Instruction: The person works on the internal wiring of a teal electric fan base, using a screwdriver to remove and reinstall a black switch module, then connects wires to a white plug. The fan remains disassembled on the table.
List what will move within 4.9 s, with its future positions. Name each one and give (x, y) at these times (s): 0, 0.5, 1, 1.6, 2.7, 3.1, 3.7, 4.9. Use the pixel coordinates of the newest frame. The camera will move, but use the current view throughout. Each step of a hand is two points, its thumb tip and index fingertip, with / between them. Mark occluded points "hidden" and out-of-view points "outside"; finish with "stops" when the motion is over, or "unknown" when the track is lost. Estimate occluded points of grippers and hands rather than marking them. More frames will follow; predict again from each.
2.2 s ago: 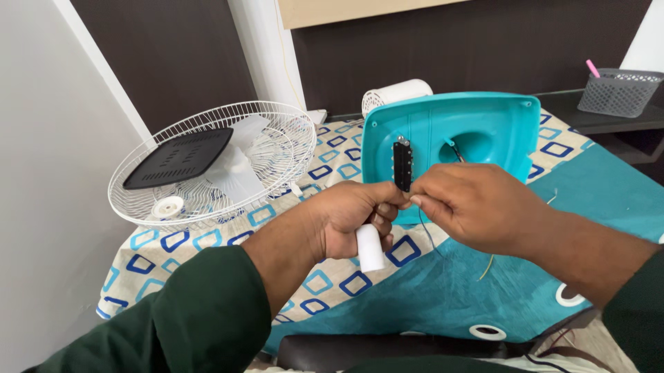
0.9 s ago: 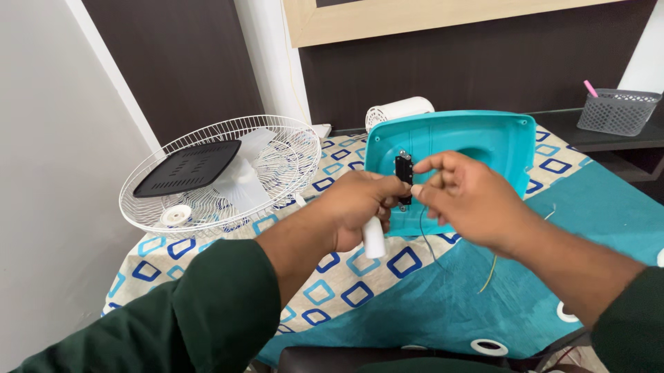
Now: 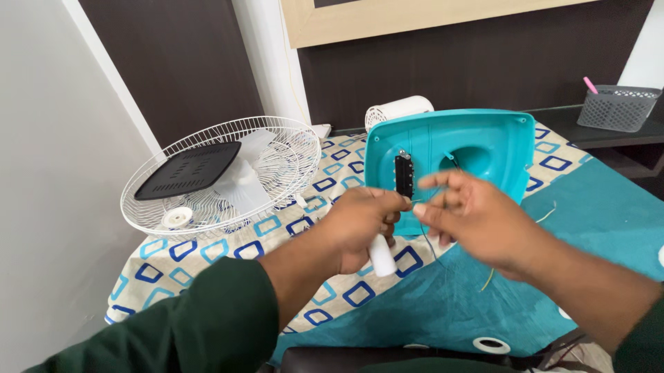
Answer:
white cylindrical capacitor: (381, 255) (383, 258) (390, 259) hidden (396, 267) (414, 265) (435, 254) hidden
bundle of thin colored fan wires: (456, 165) (460, 169) (468, 179) (475, 189) (478, 196) (466, 185) (463, 179) (457, 176)
left hand: (406, 202)/(402, 209) (423, 208)/(411, 211) (425, 208)/(419, 216) (432, 216)/(428, 212) (416, 210)/(417, 219) (433, 208)/(437, 218) (427, 191)/(436, 191) (448, 186)/(451, 187)
right hand: (425, 211)/(422, 201) (431, 220)/(435, 212) (438, 208)/(437, 200) (456, 214)/(447, 224) (498, 221)/(494, 228) (467, 195)/(461, 204) (452, 196)/(440, 191) (450, 199)/(447, 206)

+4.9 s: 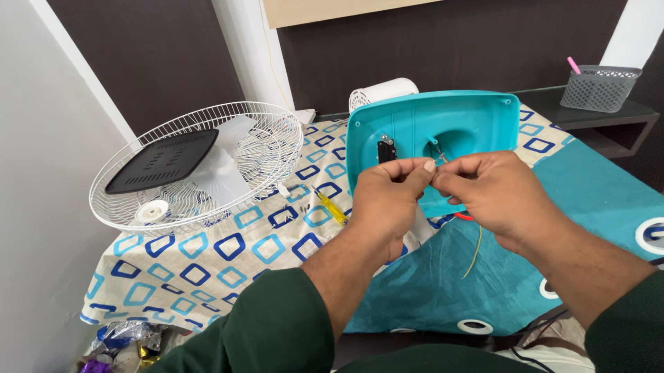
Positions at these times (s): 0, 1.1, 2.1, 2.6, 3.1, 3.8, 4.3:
left hand: (433, 166)/(435, 168) (425, 159)/(433, 175) (426, 179)/(428, 191) (426, 173)/(428, 187) (430, 182)/(427, 185) (426, 188)/(430, 201) (425, 194)/(421, 193)
right hand: (434, 180)/(431, 187) (435, 158)/(430, 166) (442, 178)/(450, 183) (444, 186)/(445, 154) (440, 185)/(439, 196) (431, 194)/(440, 194) (433, 195)/(435, 199)

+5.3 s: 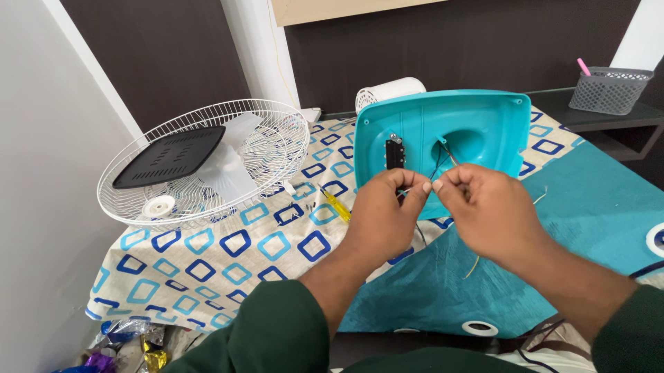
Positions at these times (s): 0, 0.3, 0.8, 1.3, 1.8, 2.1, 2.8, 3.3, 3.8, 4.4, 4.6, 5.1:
white cylindrical capacitor: hidden (396, 248) (412, 238) (417, 239) (415, 240) (414, 240) (418, 242) (421, 240) (440, 227) (458, 215) (443, 213) (411, 208)
left hand: (427, 187)/(422, 191) (419, 178)/(423, 188) (431, 175)/(435, 189) (431, 177)/(435, 190) (429, 181)/(429, 194) (432, 178)/(434, 192) (433, 181)/(436, 192) (417, 182)/(425, 182) (388, 178)/(405, 183) (269, 207)/(270, 203) (256, 219)/(258, 210) (276, 223)/(279, 220)
right hand: (439, 189)/(446, 198) (450, 163)/(433, 182) (439, 181)/(445, 179) (448, 178)/(443, 165) (438, 175)/(436, 187) (443, 179)/(440, 173) (442, 180)/(442, 176) (441, 187)/(443, 181) (426, 224)/(436, 220) (460, 190)/(456, 217) (452, 187)/(440, 215) (422, 194)/(401, 206)

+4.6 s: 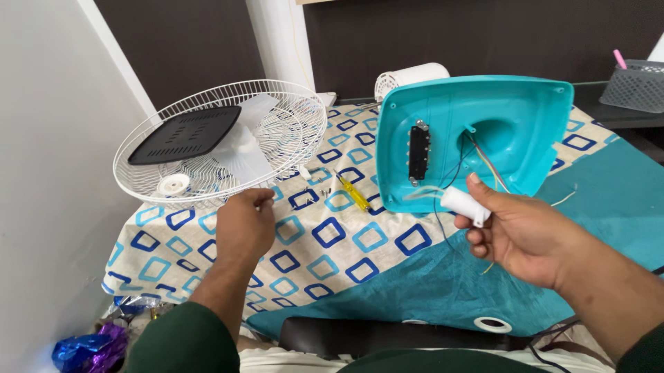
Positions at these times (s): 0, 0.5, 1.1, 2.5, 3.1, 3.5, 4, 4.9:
white cylindrical capacitor: (464, 204) (430, 197) (409, 183) (393, 191) (491, 158) (492, 141) (480, 145) (485, 131)
left hand: (269, 202)/(270, 193) (289, 207)/(291, 204) (287, 198)/(287, 192) (307, 195)/(303, 193) (350, 177)/(347, 179) (379, 179)/(381, 169) (442, 166)/(440, 159) (462, 152)/(457, 144)
right hand: (475, 177)/(460, 206) (443, 184)/(420, 195) (420, 176)/(406, 184) (399, 184)/(387, 193) (494, 156)/(490, 163) (488, 145)/(495, 134) (479, 143)/(478, 138) (487, 130)/(508, 107)

